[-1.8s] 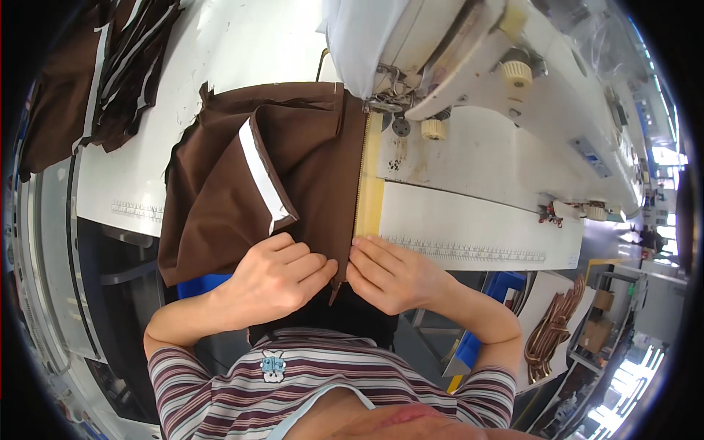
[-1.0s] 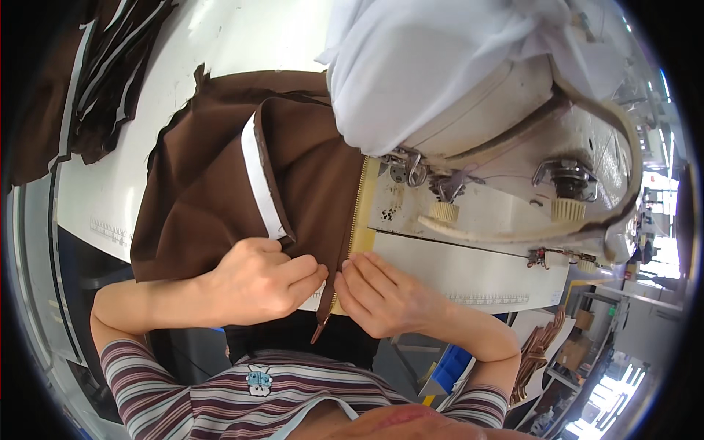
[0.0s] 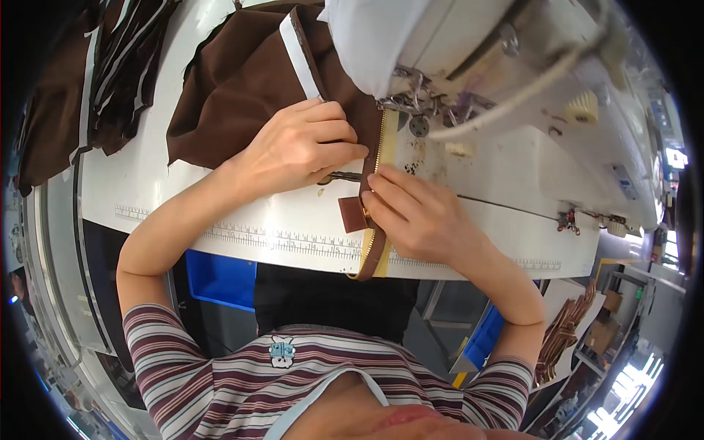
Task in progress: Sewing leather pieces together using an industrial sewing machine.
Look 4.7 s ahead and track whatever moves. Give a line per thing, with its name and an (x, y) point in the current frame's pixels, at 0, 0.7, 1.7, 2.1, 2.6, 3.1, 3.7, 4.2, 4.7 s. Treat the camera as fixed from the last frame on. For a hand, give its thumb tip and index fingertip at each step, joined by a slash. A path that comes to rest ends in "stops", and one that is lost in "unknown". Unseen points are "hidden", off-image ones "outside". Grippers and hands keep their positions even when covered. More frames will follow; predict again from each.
brown fabric piece with white strips: (259, 82) (261, 60) (265, 61) (259, 62) (255, 64) (257, 73) (254, 66) stops
left hand: (346, 158)/(357, 148) (348, 144)/(361, 137) (351, 143)/(356, 135) (355, 141)/(359, 134) (358, 140)/(364, 126) (351, 152)/(365, 138) (354, 127)/(360, 119) (359, 137)/(363, 131) (359, 132)/(367, 128)
right hand: (381, 209)/(376, 195) (388, 193)/(378, 182) (383, 203)/(371, 192) (386, 199)/(373, 182) (384, 199)/(372, 182) (393, 192)/(372, 178) (400, 178)/(380, 163) stops

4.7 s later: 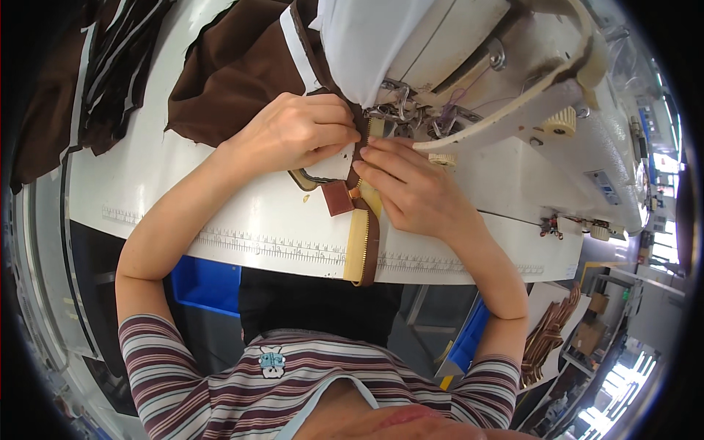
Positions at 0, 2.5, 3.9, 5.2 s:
brown fabric piece with white strips: (242, 66) (204, 128) (242, 145) (242, 142)
brown zipper with gold teeth: (357, 159) (353, 191) (357, 212) (358, 207)
left hand: (342, 140)/(350, 136) (257, 231)/(257, 225) (322, 143)/(356, 131) (325, 147)/(350, 134)
right hand: (381, 183)/(362, 165) (334, 192)/(331, 180) (363, 191)/(357, 178) (363, 185)/(362, 178)

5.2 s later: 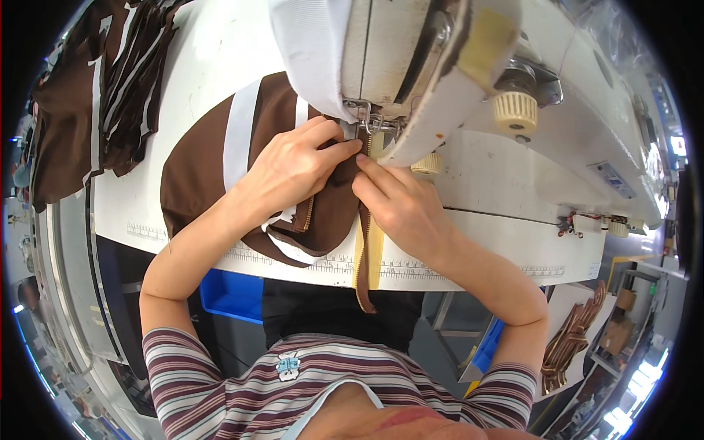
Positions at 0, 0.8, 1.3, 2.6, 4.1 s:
brown fabric piece with white strips: (251, 159) (250, 150) (249, 152) (220, 183) (270, 157)
brown zipper with gold teeth: (364, 214) (365, 202) (367, 202) (312, 219) (363, 211)
left hand: (331, 159)/(354, 144) (336, 150)/(353, 133) (338, 155)/(356, 137) (262, 214)/(235, 193) (319, 304)/(331, 294)
right hand: (371, 193)/(368, 186) (441, 141)/(450, 126) (386, 172)/(384, 145) (342, 297)/(340, 272) (376, 300)/(367, 290)

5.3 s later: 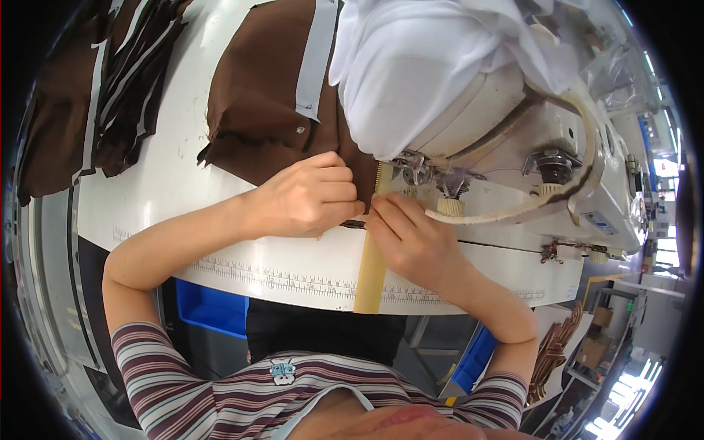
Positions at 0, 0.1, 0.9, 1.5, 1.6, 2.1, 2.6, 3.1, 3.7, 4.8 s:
brown fabric piece with white strips: (280, 93) (280, 87) (277, 87) (284, 101) (283, 100) (283, 100) (274, 86) (274, 78) (276, 77) (212, 172)
brown zipper with gold teeth: (372, 185) (371, 180) (372, 161) (372, 180) (372, 181) (374, 176) (369, 161) (372, 159) (371, 157) (325, 182)
left hand: (342, 213)/(352, 205) (344, 207)/(354, 199) (352, 178)/(361, 172) (348, 211)/(356, 206) (349, 206)/(355, 197) (352, 210)/(359, 203) (353, 186)/(358, 178) (350, 174)/(362, 168) (343, 173)/(355, 168) (247, 257)/(248, 242)
right hand: (386, 229)/(380, 218) (389, 222)/(382, 211) (403, 193)/(384, 179) (394, 226)/(377, 212) (392, 231)/(377, 216) (395, 229)/(380, 214) (400, 203)/(380, 186) (411, 196)/(408, 196) (397, 185)/(392, 171) (266, 248)/(267, 238)

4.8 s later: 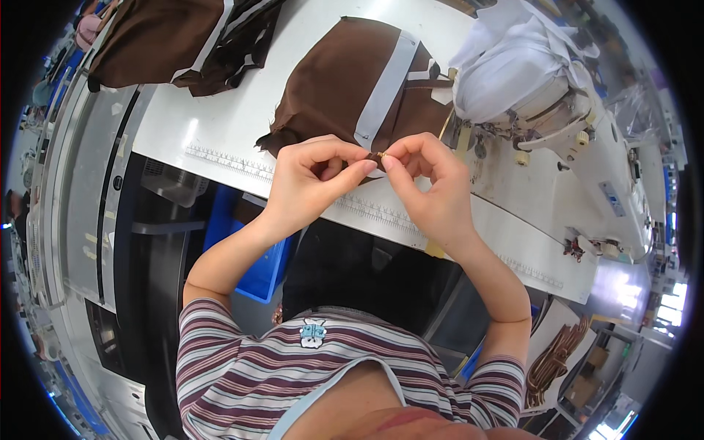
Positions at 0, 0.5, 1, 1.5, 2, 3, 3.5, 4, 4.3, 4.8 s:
brown fabric piece with white strips: (357, 97) (369, 148) (218, 248) (253, 210) hidden hidden hidden hidden hidden hidden
brown zipper with gold teeth: (440, 130) (413, 192) hidden hidden hidden hidden hidden hidden hidden hidden
bundle of brown zippers: (556, 357) (556, 357) (556, 357) (556, 357) (553, 362) (547, 352) (546, 355) (543, 353) (570, 366) (541, 226)
left hand: (365, 173)/(368, 161) (326, 139)/(339, 99) (191, 234)/(198, 216) (229, 224)/(228, 213) (368, 265)/(382, 260) (392, 277)/(405, 273) (448, 321)/(462, 322) (501, 363)/(512, 373) (550, 384)/(601, 354) (539, 232)/(530, 196)
right hand: (386, 167)/(390, 160) (396, 237)/(380, 240) (478, 265)/(466, 263) (531, 364)/(537, 361) (566, 377)/(567, 377) (533, 359)/(556, 367) (528, 352)/(562, 356) (539, 359)/(540, 353) (570, 368)/(577, 358) (545, 187)/(540, 177)

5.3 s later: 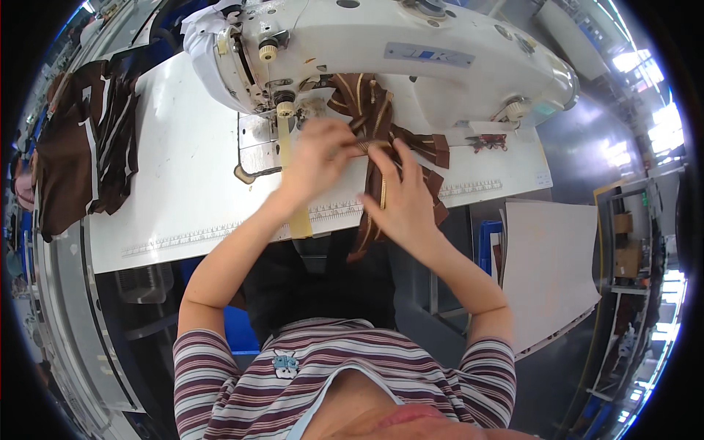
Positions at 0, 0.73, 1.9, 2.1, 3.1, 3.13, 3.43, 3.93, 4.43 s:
bundle of brown zippers: (380, 132) (414, 119) (365, 129) stops
brown zipper with gold teeth: (361, 146) (262, 206) (246, 282) (257, 289) (227, 310) (233, 286) (280, 247) (267, 214) (264, 210)
brown fabric piece with white strips: (68, 159) (68, 159) (68, 159) (68, 159) (175, 206) (176, 209) (198, 221) stops
left hand: (351, 155)/(353, 143) (252, 227)/(261, 227) (185, 263)/(179, 258) (229, 281)/(229, 255) (203, 241)/(200, 225) (207, 218)/(204, 205) (240, 178)/(233, 163) (201, 183)/(197, 155) (206, 162)/(206, 152)
right hand: (376, 190)/(382, 148) (374, 120)/(362, 107) (285, 298)/(278, 278) (273, 270)/(265, 268) (254, 337)/(224, 336) (251, 302)/(227, 293) (280, 242)/(276, 230) (247, 219)/(261, 207) (250, 214)/(259, 208)

